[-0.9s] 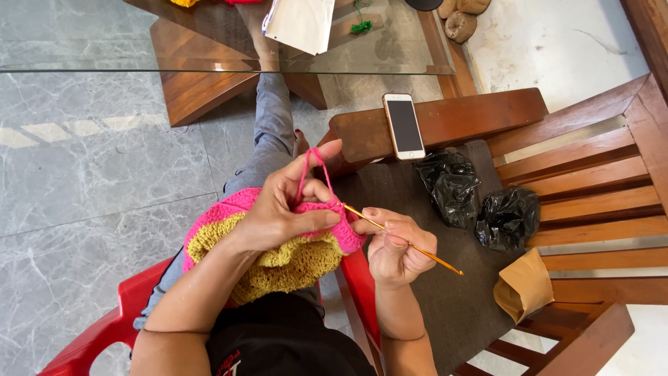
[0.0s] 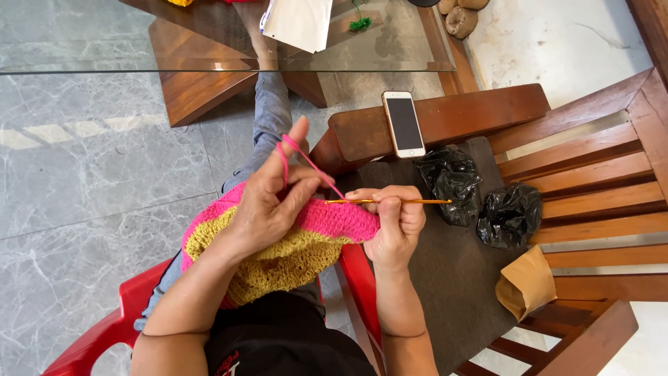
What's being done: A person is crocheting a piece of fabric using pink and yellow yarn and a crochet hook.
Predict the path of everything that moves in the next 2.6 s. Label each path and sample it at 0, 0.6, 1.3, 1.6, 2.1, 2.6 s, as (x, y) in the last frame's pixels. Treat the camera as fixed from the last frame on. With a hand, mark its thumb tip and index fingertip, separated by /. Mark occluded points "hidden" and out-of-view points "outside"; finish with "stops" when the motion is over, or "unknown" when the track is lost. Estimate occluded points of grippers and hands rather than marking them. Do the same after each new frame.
gold crochet hook: (388, 202) (359, 208) (367, 218) (381, 194) (384, 243) (396, 224)
left hand: (315, 180)/(304, 120) (332, 207)/(283, 116) (329, 203)/(305, 125) (326, 209)/(312, 134) (326, 202)/(310, 136) (320, 198)/(316, 155)
right hand: (398, 195)/(381, 198) (354, 200)/(350, 197) (362, 214)/(358, 203) (398, 192)/(383, 191) (365, 222)/(349, 215) (398, 225)/(388, 218)

